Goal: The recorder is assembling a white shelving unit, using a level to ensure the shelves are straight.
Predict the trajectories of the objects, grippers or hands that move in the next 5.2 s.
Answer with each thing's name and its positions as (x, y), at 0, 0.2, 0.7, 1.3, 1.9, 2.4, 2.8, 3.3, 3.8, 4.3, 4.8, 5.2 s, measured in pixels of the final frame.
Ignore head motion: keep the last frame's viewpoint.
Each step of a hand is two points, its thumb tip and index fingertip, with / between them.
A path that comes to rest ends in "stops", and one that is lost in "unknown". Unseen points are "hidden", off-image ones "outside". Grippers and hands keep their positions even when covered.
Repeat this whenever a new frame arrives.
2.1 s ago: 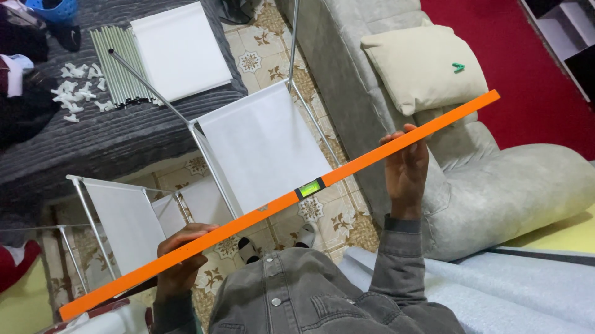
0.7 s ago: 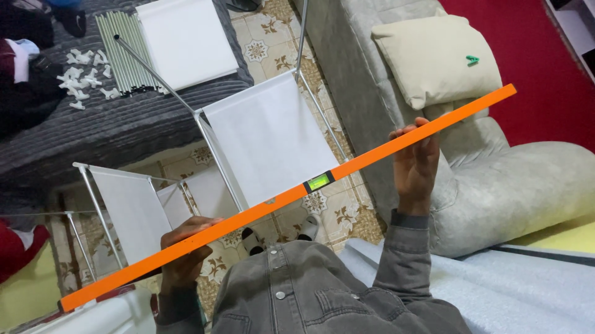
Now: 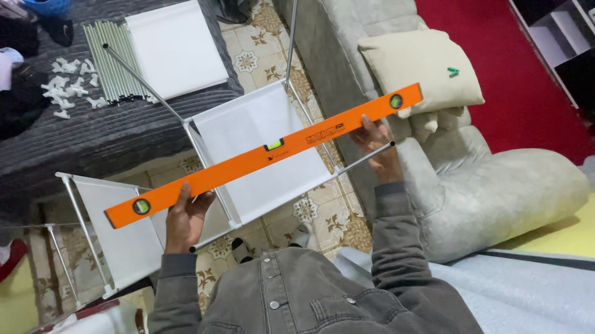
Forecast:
orange spirit level: (274, 152) (269, 155) (266, 165) (273, 175) (273, 175) (273, 175) (273, 175) (273, 175) (273, 175) (273, 175) (273, 175) (269, 182)
left hand: (184, 187)/(193, 181) (197, 185)/(203, 187) (203, 206)/(203, 207) (218, 235)/(216, 232) (243, 223)/(241, 213) (240, 214)/(238, 218) (244, 217)/(241, 218) (244, 217)/(241, 215) (244, 212)/(241, 216) (217, 231)/(218, 218) (188, 210)/(203, 207) (195, 208)/(204, 202)
right hand: (368, 117)/(363, 116) (345, 129)/(343, 129) (336, 146)/(332, 147) (345, 198)/(343, 199) (228, 236)/(230, 226) (229, 219)/(231, 213) (234, 217)/(244, 218) (236, 215)/(240, 218) (234, 214)/(240, 210) (258, 223)/(265, 204) (299, 184)/(295, 179) (293, 183)/(286, 177)

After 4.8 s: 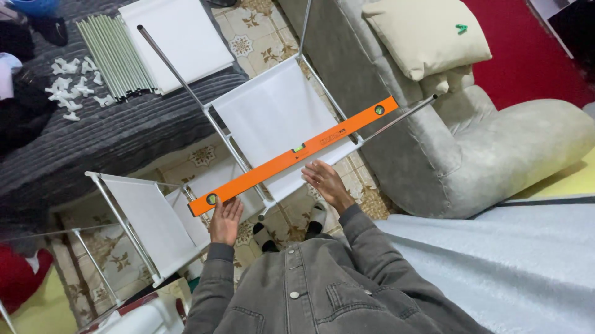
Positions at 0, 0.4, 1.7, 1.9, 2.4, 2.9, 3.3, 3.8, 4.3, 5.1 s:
orange spirit level: (299, 153) (295, 158) (353, 157) (352, 162) (366, 148) (365, 144) (368, 146) (364, 151) (353, 154) (352, 155)
left hand: (215, 201)/(227, 198) (221, 198)/(228, 193) (260, 247)/(259, 226) (258, 251)/(248, 229) (234, 244)/(228, 237) (227, 245)/(221, 232) (226, 248)/(220, 231) (231, 248)/(224, 232) (232, 250)/(225, 232) (228, 253)/(221, 235)
right hand: (318, 164)/(313, 161) (313, 164)/(304, 160) (396, 147)/(384, 126) (398, 150)/(383, 134) (381, 146)/(363, 130) (369, 146)/(355, 125) (371, 143)/(356, 123) (374, 150)/(358, 130) (373, 154)/(357, 134) (369, 154)/(354, 135)

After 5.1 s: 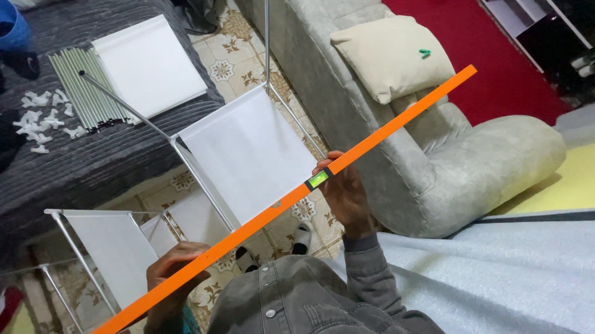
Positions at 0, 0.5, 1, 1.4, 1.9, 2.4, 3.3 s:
orange spirit level: (314, 183) (315, 183) (317, 180) (314, 156) (295, 177) (290, 177) (287, 155)
left hand: (208, 274)/(201, 256) (207, 275)/(202, 257) (210, 281)/(203, 254) (187, 212)/(190, 207) (209, 226)/(212, 221) (209, 224)/(209, 219) (213, 214)/(221, 211)
right hand: (346, 174)/(332, 155) (343, 175)/(332, 155) (352, 170)/(336, 154) (342, 156)/(336, 149) (316, 167)/(310, 168) (307, 170)/(301, 171) (298, 189)/(294, 193)

